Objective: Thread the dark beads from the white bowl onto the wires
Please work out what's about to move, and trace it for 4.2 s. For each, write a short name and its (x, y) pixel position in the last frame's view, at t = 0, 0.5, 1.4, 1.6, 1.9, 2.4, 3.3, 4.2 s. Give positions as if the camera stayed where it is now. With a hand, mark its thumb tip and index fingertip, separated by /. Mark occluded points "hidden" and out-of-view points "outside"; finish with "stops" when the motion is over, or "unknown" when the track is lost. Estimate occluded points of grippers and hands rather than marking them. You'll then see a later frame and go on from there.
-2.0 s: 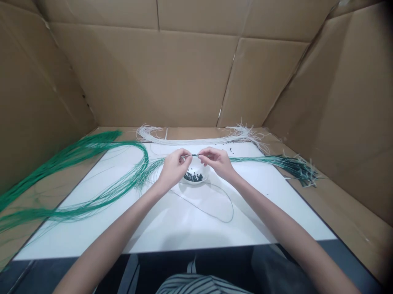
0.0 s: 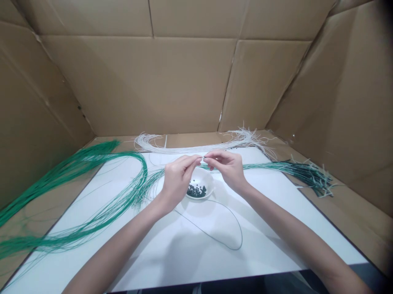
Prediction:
left hand: (199, 161)/(205, 163) (199, 161)/(205, 164) (200, 163)/(204, 167) (201, 164)/(205, 168) (202, 163)/(205, 167) (201, 165)/(204, 170) (196, 164)/(206, 167) (196, 165)/(202, 153)

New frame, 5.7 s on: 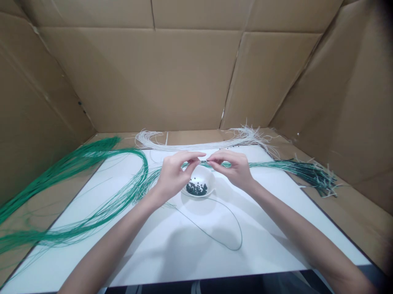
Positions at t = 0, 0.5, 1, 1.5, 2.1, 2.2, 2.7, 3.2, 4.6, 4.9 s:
left hand: (197, 163)/(206, 157) (197, 160)/(202, 154) (198, 161)/(200, 164) (196, 162)/(199, 164) (199, 162)/(200, 165) (199, 162)/(200, 166) (199, 164)/(200, 167) (196, 163)/(198, 166) (201, 169)/(204, 168) (200, 168)/(203, 167)

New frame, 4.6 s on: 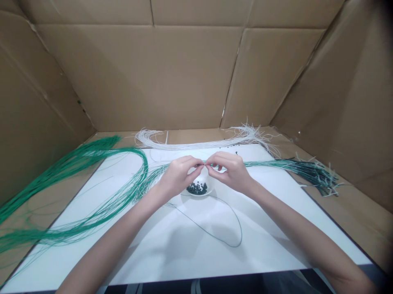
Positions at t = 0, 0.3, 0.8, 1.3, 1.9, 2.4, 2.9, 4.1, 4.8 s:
left hand: (201, 168)/(204, 167) (200, 167)/(203, 166) (201, 168)/(203, 167) (201, 175)/(199, 150) (192, 167)/(197, 170) (191, 168)/(191, 173) (191, 166)/(184, 172) (189, 161)/(190, 162) (193, 163)/(193, 164)
right hand: (210, 166)/(207, 169) (212, 164)/(210, 168) (209, 166)/(207, 168) (218, 155)/(216, 159) (222, 149)/(221, 152) (220, 150)/(219, 154) (220, 151)/(218, 155) (200, 193)/(189, 187) (198, 185)/(195, 187)

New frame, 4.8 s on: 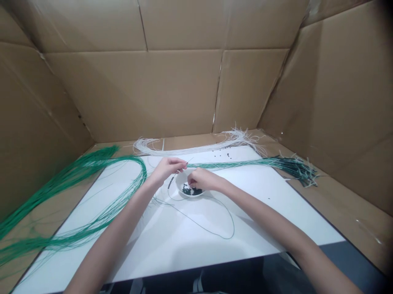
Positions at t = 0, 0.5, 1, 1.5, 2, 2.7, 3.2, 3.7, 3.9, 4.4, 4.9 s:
left hand: (187, 165)/(187, 166) (185, 163)/(185, 166) (185, 165)/(189, 165) (186, 166)/(190, 166) (187, 168)/(190, 169) (190, 168)/(192, 169) (190, 169)/(193, 169) (190, 169)/(193, 169) (190, 170)/(193, 170) (193, 172)/(192, 167) (191, 170)/(193, 173)
right hand: (193, 185)/(191, 188) (194, 172)/(192, 174) (200, 160)/(195, 157) (200, 160)/(196, 160) (199, 163)/(195, 164) (198, 164)/(195, 169) (198, 164)/(195, 169) (197, 165)/(193, 169) (197, 165)/(194, 170) (197, 164)/(196, 170) (195, 167)/(193, 172)

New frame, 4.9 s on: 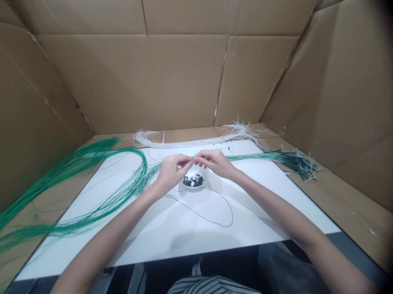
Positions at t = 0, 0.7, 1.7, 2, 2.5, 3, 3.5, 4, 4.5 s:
left hand: (193, 162)/(195, 164) (188, 154)/(189, 157) (188, 157)/(191, 159) stops
right hand: (196, 159)/(195, 163) (205, 149)/(201, 144) (206, 151)/(205, 149) stops

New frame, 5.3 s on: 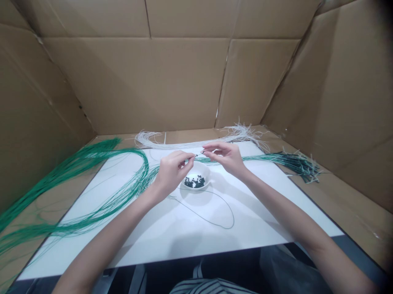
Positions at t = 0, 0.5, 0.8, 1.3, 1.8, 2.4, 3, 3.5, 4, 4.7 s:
left hand: (192, 159)/(196, 160) (192, 159)/(196, 161) (192, 160)/(196, 161) (194, 161)/(197, 162) (183, 153)/(185, 156) (185, 160)/(186, 165) (183, 154)/(186, 157) (181, 154)/(183, 157) (179, 156)/(181, 161) (183, 155)/(188, 157)
right hand: (206, 154)/(203, 148) (207, 155)/(203, 149) (206, 154)/(204, 148) (203, 159)/(199, 151) (192, 187)/(183, 184) (197, 182)/(194, 185) (202, 148)/(200, 149) (197, 157)/(197, 157) (192, 163)/(190, 162) (203, 147)/(203, 142)

